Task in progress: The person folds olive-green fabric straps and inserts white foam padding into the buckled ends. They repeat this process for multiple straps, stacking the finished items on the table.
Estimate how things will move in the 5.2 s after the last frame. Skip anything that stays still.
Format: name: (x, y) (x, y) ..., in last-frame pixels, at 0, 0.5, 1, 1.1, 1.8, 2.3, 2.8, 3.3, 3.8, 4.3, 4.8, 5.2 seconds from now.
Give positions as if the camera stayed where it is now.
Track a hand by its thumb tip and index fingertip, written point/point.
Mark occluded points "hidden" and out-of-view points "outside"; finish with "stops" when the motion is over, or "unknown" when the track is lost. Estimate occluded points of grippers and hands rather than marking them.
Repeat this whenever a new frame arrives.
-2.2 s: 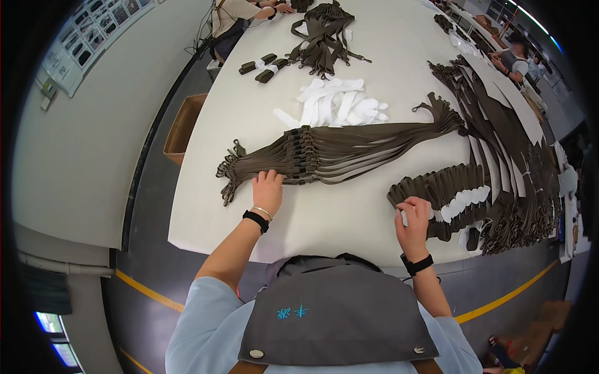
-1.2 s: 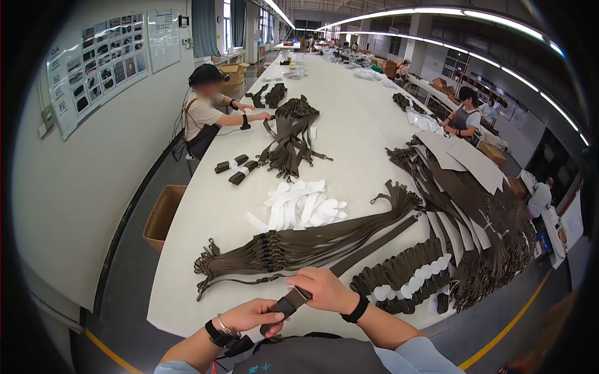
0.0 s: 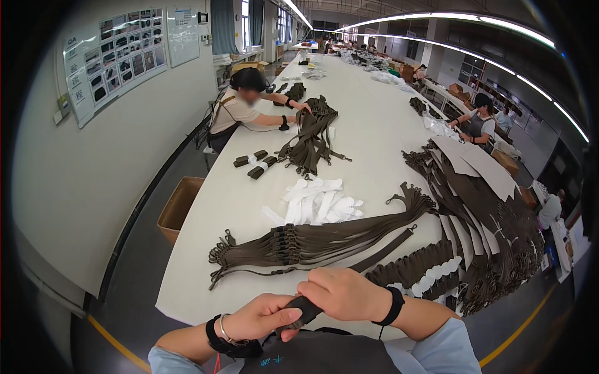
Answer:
olive-green strap with buckle and hooks: (304, 309) (302, 283) (305, 259) (295, 255) (287, 251) (289, 257) (289, 258) (291, 263) (305, 257) (361, 227) (356, 223) (291, 302)
left hand: (296, 309)/(301, 326) (296, 281)/(306, 296) (286, 299)/(299, 281) (289, 275)/(305, 254) (270, 234)/(282, 216) (273, 254)/(285, 238) (271, 254)/(282, 240) (275, 244)/(282, 225) (285, 230)/(289, 209) (345, 267)/(336, 275) (336, 270)/(342, 270) (312, 261)/(321, 263)
right hand: (314, 298)/(307, 289) (317, 273)/(294, 260) (308, 258)/(298, 245) (303, 262)/(289, 255) (283, 282)/(287, 278) (284, 286)/(289, 282) (285, 288)/(288, 281) (290, 288)/(291, 286) (300, 280)/(303, 281) (349, 219)/(347, 226) (342, 230)/(341, 239) (316, 285)/(316, 271)

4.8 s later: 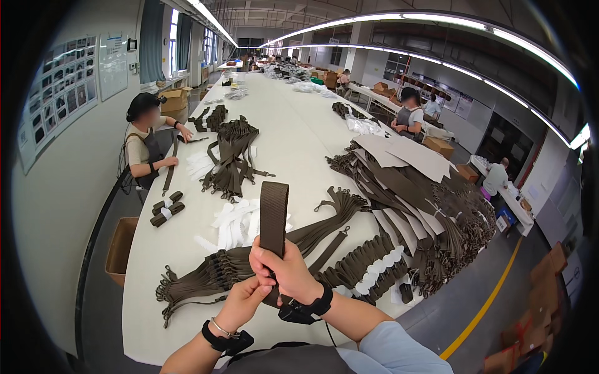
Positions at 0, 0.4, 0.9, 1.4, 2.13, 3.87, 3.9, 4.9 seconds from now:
olive-green strap with buckle and hooks: (272, 238) (226, 325) (232, 309) (244, 311) (252, 269) (255, 256) (250, 264) (247, 317)
left hand: (267, 287)/(273, 285) (236, 283)/(247, 282) (227, 319)/(235, 321) (240, 320)/(240, 326) (252, 290)/(255, 292) (264, 294)/(265, 292) (265, 294)/(265, 292) (244, 328)/(251, 332)
right hand: (254, 249)/(257, 257) (243, 305)/(237, 292) (250, 283)/(245, 276) (262, 300)/(253, 293) (251, 261)/(233, 263) (242, 278)/(239, 262) (240, 289)/(238, 264) (262, 291)/(261, 289)

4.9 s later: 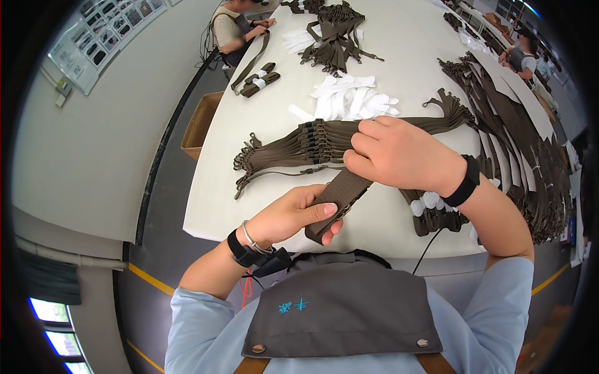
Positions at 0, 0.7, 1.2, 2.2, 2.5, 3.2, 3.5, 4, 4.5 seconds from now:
olive-green strap with buckle and hooks: (344, 191) (371, 159) (322, 171) (390, 131) (408, 126) (356, 204) (347, 204) (318, 215) (313, 219)
left hand: (338, 205)/(342, 212) (336, 176)/(317, 140) (310, 106)/(338, 116) (362, 181)/(358, 187) (324, 212)/(323, 199) (300, 230)/(304, 218) (308, 242)/(307, 236) (300, 227)/(304, 224) (296, 231)/(295, 224)
right hand: (370, 162)/(371, 160) (360, 170)/(344, 169) (317, 202)/(319, 200) (372, 137)/(365, 137) (396, 127)/(397, 135) (350, 209)/(362, 212) (341, 213)/(354, 207) (323, 230)/(333, 214) (325, 228)/(330, 219)

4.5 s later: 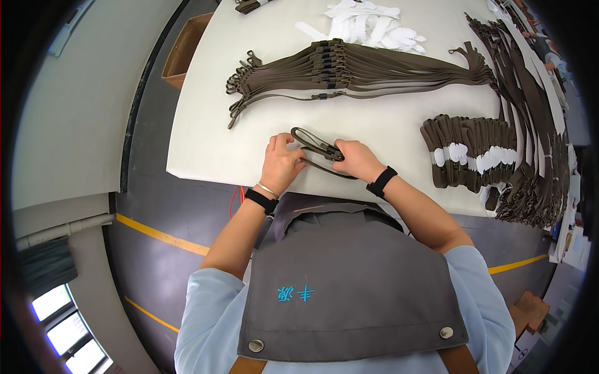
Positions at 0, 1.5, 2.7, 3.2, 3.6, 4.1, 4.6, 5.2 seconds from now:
left hand: (302, 165)/(303, 158) (313, 173)/(305, 166) (320, 162)/(323, 140) (305, 149)/(302, 148) (300, 149)/(297, 146) (321, 153)/(326, 137) stops
right hand: (335, 164)/(342, 154) (341, 160)/(342, 146) (343, 161)/(342, 150) (338, 161)/(338, 143) (337, 160)/(338, 143) (339, 164)/(336, 140) (343, 164)/(345, 139) (354, 163)/(350, 161)

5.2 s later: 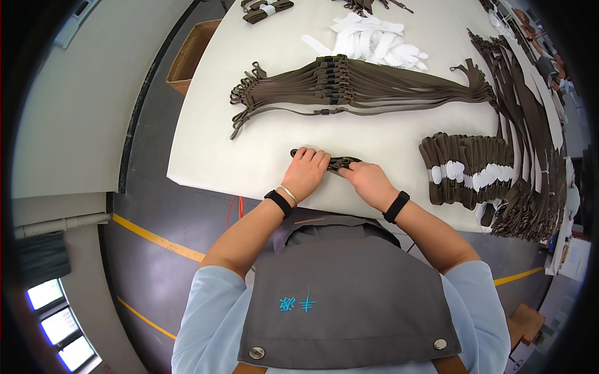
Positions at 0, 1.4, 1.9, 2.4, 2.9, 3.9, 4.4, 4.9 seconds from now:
olive-green strap with buckle and hooks: (332, 162) (331, 162) (319, 161) (328, 160) (331, 158) (328, 163) (323, 161) (324, 159)
left hand: (321, 168)/(326, 156) (327, 169)/(330, 153) (302, 164)/(301, 161) (322, 174)/(325, 149) (325, 168)/(329, 147) (317, 168)/(317, 166) (317, 179)/(315, 148) (304, 166)/(313, 149)
right hand: (353, 178)/(349, 176) (336, 174)/(339, 156) (337, 172)/(341, 156) (337, 172)/(338, 156) (337, 172)/(336, 153) (339, 173)/(343, 159) stops

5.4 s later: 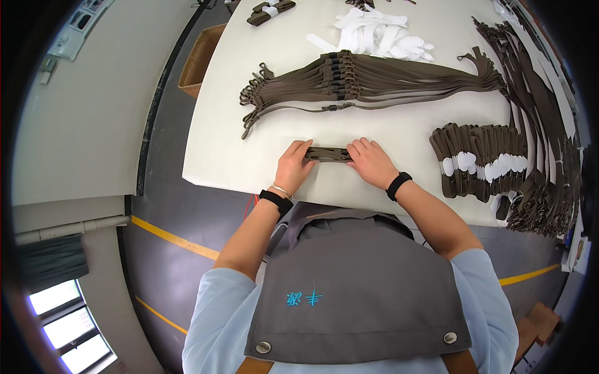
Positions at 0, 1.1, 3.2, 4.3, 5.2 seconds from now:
olive-green strap with buckle and hooks: (328, 154) (345, 153) (323, 145) (327, 101) (371, 121)
white foam strip: hidden hidden (401, 50) (381, 63) (366, 134)
left hand: (314, 159)/(312, 144) (337, 163)/(340, 150) (319, 155)/(312, 148) (325, 119)/(319, 109) (367, 138)/(356, 112)
right hand: (349, 165)/(351, 151) (357, 164)/(355, 147) (396, 54)/(395, 51) (366, 49)/(362, 45) (392, 150)/(383, 141)

